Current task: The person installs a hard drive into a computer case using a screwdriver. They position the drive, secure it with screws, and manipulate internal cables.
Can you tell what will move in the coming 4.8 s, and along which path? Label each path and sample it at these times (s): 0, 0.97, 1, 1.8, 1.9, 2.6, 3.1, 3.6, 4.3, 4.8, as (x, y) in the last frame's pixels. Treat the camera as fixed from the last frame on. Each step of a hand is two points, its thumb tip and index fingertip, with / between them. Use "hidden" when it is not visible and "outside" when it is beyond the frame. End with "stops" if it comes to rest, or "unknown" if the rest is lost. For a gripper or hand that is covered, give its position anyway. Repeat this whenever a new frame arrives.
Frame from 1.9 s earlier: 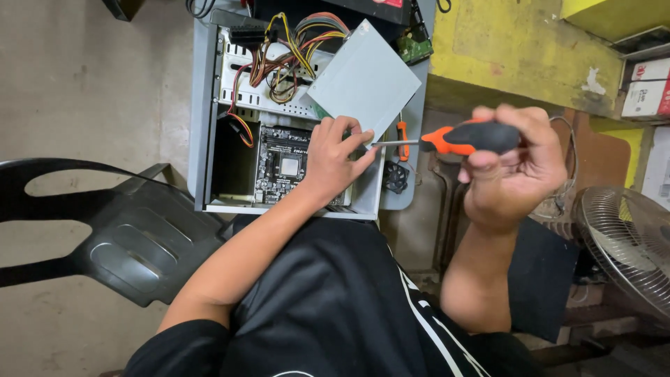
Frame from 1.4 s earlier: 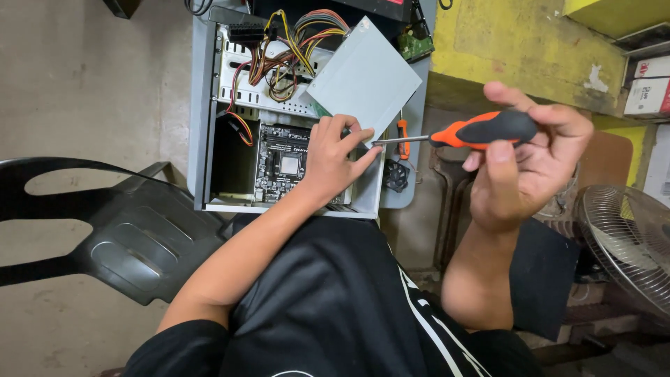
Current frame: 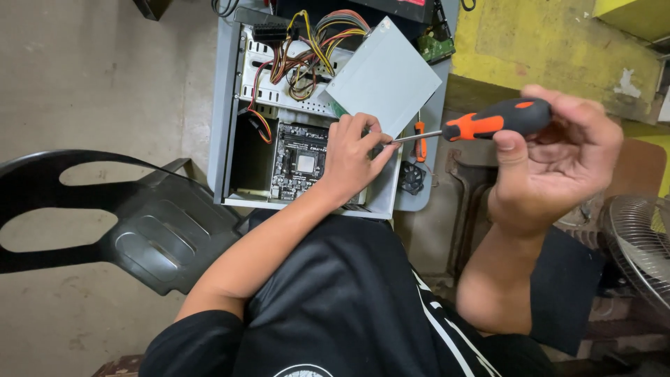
left hand: (396, 142)/(385, 142) (396, 140)/(387, 141) (395, 139)/(387, 141) (396, 143)/(386, 135) (397, 144)/(387, 136) (398, 142)/(387, 140) (401, 146)/(392, 136) (414, 143)/(430, 143) (416, 145)/(427, 140) (419, 142)/(432, 132)
right hand: (505, 135)/(563, 103) (507, 136)/(556, 107) (511, 134)/(558, 103) (504, 135)/(556, 114) (521, 130)/(568, 99) (496, 148)/(546, 109) (517, 137)/(559, 111) (509, 138)/(543, 100) (515, 140)/(542, 106) (498, 131)/(539, 97)

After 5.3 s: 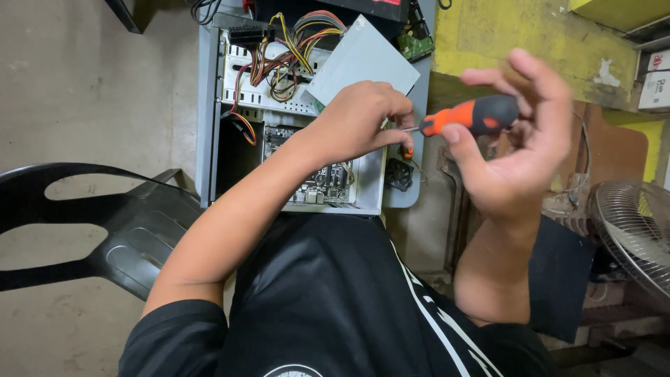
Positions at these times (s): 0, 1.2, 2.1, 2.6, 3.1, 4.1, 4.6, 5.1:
large orange and black screwdriver: (463, 117) (542, 107) (376, 40) (368, 46) (363, 49) (361, 28) (361, 32) (369, 42)
left hand: (416, 147)/(400, 135) (357, 125)/(363, 120) (314, 94)/(314, 84) (317, 90)/(316, 82) (319, 90)/(320, 79) (326, 90)/(317, 91) (295, 116)/(286, 126) (306, 168)/(317, 167)
right hand: (445, 119)/(512, 58) (588, 104)/(627, 59) (383, 24)/outside (342, 24)/(402, 16) (317, 49)/(355, 33) (369, 13)/outside (375, 22)/(395, 3) (383, 24)/(396, 28)

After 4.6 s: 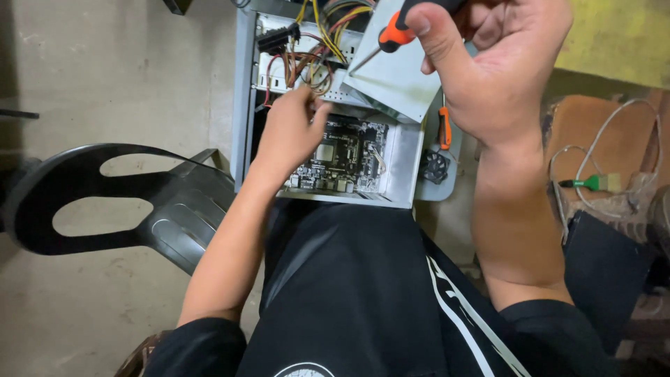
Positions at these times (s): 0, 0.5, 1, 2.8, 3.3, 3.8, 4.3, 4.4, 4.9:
large orange and black screwdriver: (403, 26) (411, 37) (425, 39) hidden hidden (435, 13) (384, 13) (381, 15) (378, 27)
left hand: (327, 107)/(318, 118) (336, 158)/(347, 156) (351, 165)/(357, 165) (479, 90)/(479, 91) (464, 137)/(460, 142) (341, 86)/(343, 68) (362, 79)/(361, 75) stops
right hand: (419, 15)/outside (428, 18)/(443, 20) (441, 25)/(455, 20) unknown

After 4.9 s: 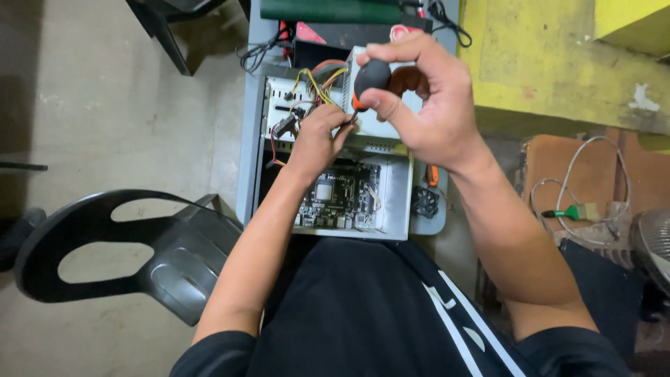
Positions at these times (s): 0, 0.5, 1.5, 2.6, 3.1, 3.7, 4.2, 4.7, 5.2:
large orange and black screwdriver: (368, 86) (376, 83) (363, 102) (370, 111) (385, 100) (398, 93) (390, 89) (399, 88) (393, 107)
left hand: (356, 127)/(355, 123) (360, 129)/(352, 121) (356, 134)/(350, 119) (354, 127)/(353, 128) (350, 121)/(354, 107) (372, 118)/(353, 123) (374, 117)/(352, 119) (367, 117)/(366, 119) (368, 123)/(351, 124)
right hand: (362, 93)/(371, 57) (370, 91)/(371, 59) (367, 112)/(342, 100) (398, 109)/(364, 73) (408, 97)/(377, 51) (393, 95)/(408, 63) (397, 87)/(395, 55) (426, 73)/(407, 54) (395, 100)/(399, 78)

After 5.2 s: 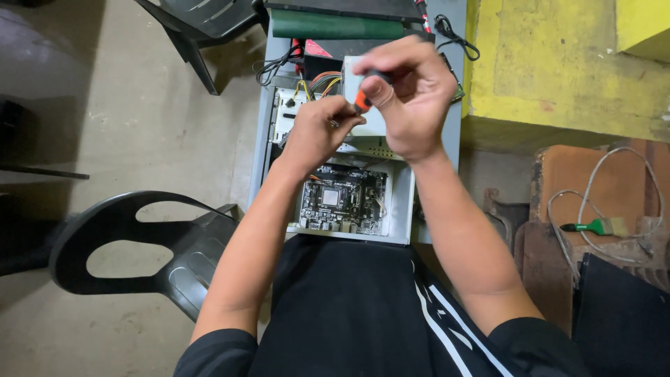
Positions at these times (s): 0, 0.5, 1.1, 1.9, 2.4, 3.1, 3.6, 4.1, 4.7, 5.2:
large orange and black screwdriver: (368, 91) (365, 80) (364, 86) (370, 82) (373, 78) (379, 86) (378, 83) (386, 86) stops
left hand: (364, 121)/(348, 122) (367, 118)/(347, 118) (369, 118)/(351, 120) (366, 117)/(357, 119) (364, 111)/(369, 106) (368, 111)/(358, 117) (373, 114)/(351, 117) (372, 116)/(356, 111) (373, 116)/(362, 112) (369, 117)/(352, 119)
right hand: (368, 83)/(374, 66) (374, 73)/(366, 44) (373, 87)/(365, 51) (366, 92)/(403, 36) (379, 83)/(372, 46) (366, 83)/(380, 51) (363, 87)/(385, 40) (362, 85)/(384, 33) (362, 91)/(385, 42) (356, 98)/(379, 52)

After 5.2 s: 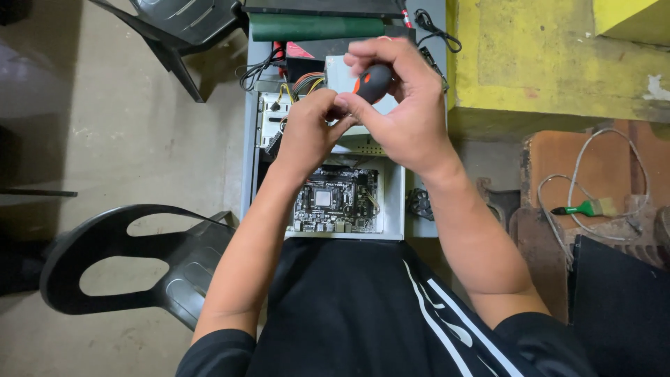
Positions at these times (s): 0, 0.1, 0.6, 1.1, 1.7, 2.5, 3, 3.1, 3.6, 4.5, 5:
large orange and black screwdriver: (367, 86) (365, 87) (354, 84) (375, 75) outside outside outside outside outside outside (546, 30)
left hand: (353, 116)/(336, 118) (352, 121)/(344, 116) (329, 130)/(340, 114) (340, 131)/(341, 126) (437, 147)/(439, 145) (412, 164)/(405, 148) (416, 164)/(410, 152) (418, 164)/(412, 153) (443, 130)/(426, 125) (412, 123)/(363, 74) (417, 136)/(362, 89)
right hand: (336, 98)/(355, 50) (338, 100)/(356, 44) (335, 99)/(349, 41) (358, 86)/(385, 26) outside outside outside outside outside outside (554, 20)/outside

